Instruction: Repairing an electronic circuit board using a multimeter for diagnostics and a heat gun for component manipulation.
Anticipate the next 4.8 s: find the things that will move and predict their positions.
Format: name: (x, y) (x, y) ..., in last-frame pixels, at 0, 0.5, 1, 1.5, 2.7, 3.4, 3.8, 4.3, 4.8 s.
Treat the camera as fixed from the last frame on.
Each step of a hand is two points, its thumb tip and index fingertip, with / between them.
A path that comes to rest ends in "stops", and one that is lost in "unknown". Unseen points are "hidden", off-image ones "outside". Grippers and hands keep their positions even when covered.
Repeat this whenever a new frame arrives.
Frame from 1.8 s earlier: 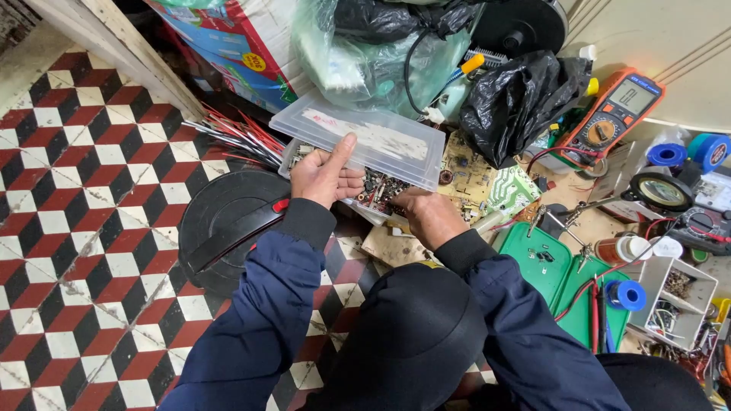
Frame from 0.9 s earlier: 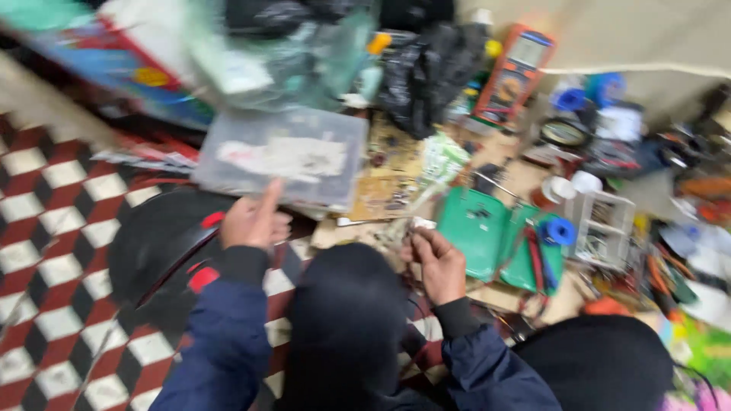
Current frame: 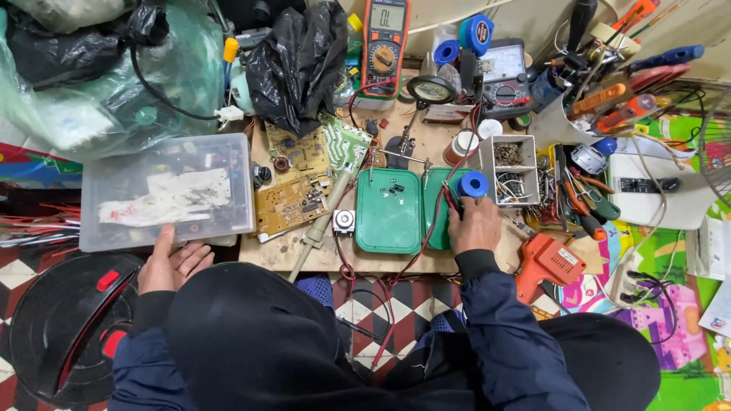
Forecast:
clear plastic parts box with hinged lid: (167, 192) (168, 190) (147, 203) stops
red multimeter probe: (450, 201) (462, 204) (401, 241) (372, 235) stops
black multimeter probe: (457, 204) (468, 208) (411, 235) (381, 232) (390, 215) (387, 214) (385, 214) stops
left hand: (171, 226)/(183, 239) (172, 223)/(175, 237) (143, 251)/(124, 225) (368, 215)/(367, 210) (367, 204)/(360, 201) stops
right hand: (450, 213)/(462, 202) (462, 214)/(470, 207) (405, 238)/(405, 230) (376, 231)/(381, 228) (392, 211)/(389, 205) (391, 213)/(389, 209) (388, 213)/(386, 209) stops

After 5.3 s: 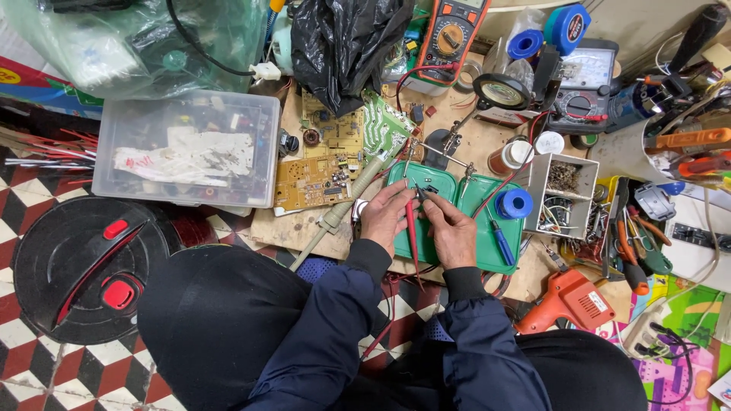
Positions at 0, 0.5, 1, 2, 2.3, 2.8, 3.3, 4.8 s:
black multimeter probe: (424, 202) (422, 200) (422, 200) (422, 199) (422, 198) (430, 203) (427, 203) (442, 199)

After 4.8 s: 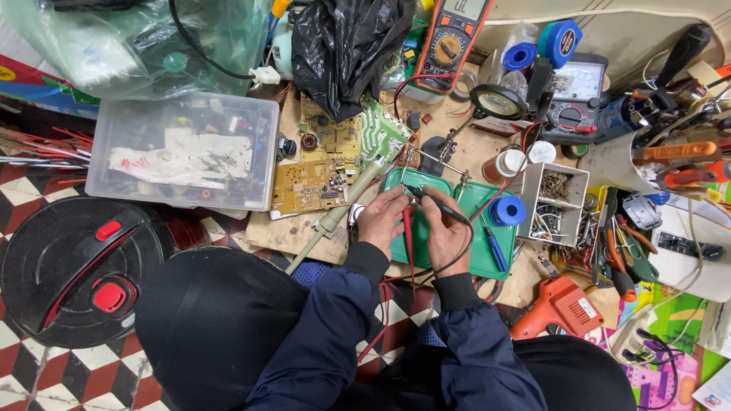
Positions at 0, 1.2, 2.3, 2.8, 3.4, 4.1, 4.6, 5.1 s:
right hand: (424, 200)/(425, 190) (426, 201)/(425, 190) (444, 202)/(442, 192) (433, 204)/(434, 194) stops

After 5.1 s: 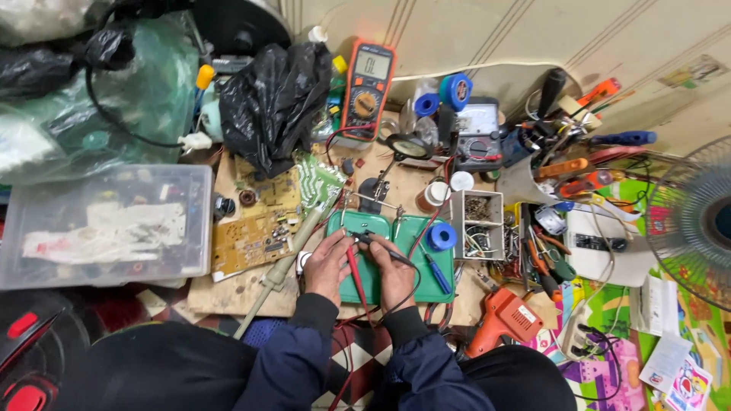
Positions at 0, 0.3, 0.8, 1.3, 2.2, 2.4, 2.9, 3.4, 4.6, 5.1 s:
red multimeter probe: (354, 269) (353, 272) (352, 270) (351, 269) (355, 271) (354, 263) (386, 253) (424, 241) (389, 230) (387, 230)
black multimeter probe: (382, 248) (381, 249) (380, 249) (380, 248) (384, 252) (374, 255) (359, 241) (350, 256) (349, 251) (349, 250)
left hand: (350, 241)/(344, 233) (347, 242)/(340, 233) (343, 244)/(340, 232) (341, 243)/(338, 232) (343, 245)/(342, 233) (345, 244)/(345, 232) (351, 221)/(343, 213) (338, 231)/(340, 231) (344, 229)/(341, 219) (344, 228)/(340, 220)
right hand: (374, 245)/(372, 235) (371, 244)/(369, 234) (373, 248)/(370, 237) (372, 247)/(370, 235) (374, 253)/(370, 237) (367, 261)/(366, 239) (364, 267)/(360, 243) (431, 232)/(424, 216) (380, 221)/(375, 213) (380, 223)/(375, 214)

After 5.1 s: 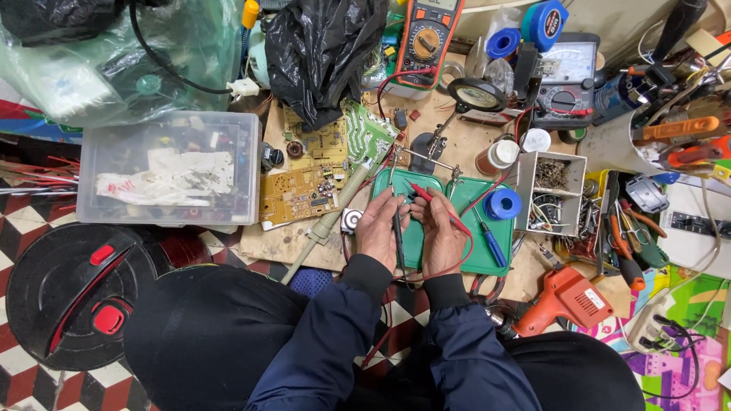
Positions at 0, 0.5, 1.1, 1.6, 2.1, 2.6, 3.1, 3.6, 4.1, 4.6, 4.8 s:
red multimeter probe: (441, 209) (437, 210) (434, 211) (435, 213) (435, 213) (434, 214) (431, 216) (433, 216) (435, 217) (430, 229) (428, 234)
black multimeter probe: (396, 225) (395, 224) (394, 225) (395, 225) (395, 225) (394, 225) (392, 230) (410, 234) (419, 234) (408, 235) (403, 236)
right hand: (435, 200)/(430, 189) (429, 204)/(425, 192) (426, 208)/(421, 196) (424, 207)/(420, 195) (423, 208)/(420, 195) (424, 209)/(420, 197) (421, 212)/(416, 201) (435, 217)/(428, 200) (439, 214)/(430, 202) (444, 206)/(432, 198) (415, 223)/(419, 205)

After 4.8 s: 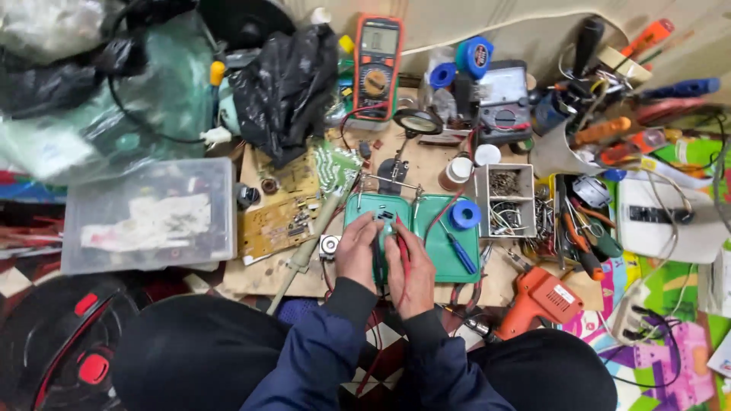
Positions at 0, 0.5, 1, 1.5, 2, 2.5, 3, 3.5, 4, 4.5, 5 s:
clear plastic parts box with hinged lid: (151, 217) (151, 217) (151, 217) (151, 217) (151, 217) (151, 217) (163, 212) (168, 215) (145, 220) (132, 228) (134, 224)
red multimeter probe: (402, 251) (441, 224) (431, 215) stops
black multimeter probe: (376, 253) hidden hidden hidden (409, 262) (409, 262) (409, 262) (409, 262) (409, 262) hidden hidden
left hand: (372, 223)/(369, 213) (382, 216)/(374, 212) (377, 207)/(379, 209) (384, 217)/(387, 214) (251, 232)/(265, 225) (148, 291)/(158, 282) (161, 258)/(170, 255) (171, 262)/(178, 261) (141, 276)/(149, 271) (234, 254)/(238, 250) (242, 252)/(245, 245)
right hand: (387, 241)/(389, 224) (449, 246)/(453, 212) (386, 192)/(387, 201) (380, 192)/(376, 193) (331, 211)/(319, 200) (240, 235)/(264, 218) (191, 272)/(159, 248) (183, 263)/(164, 245) (181, 255)/(151, 232) (159, 250)/(147, 231) (159, 247)/(147, 231)

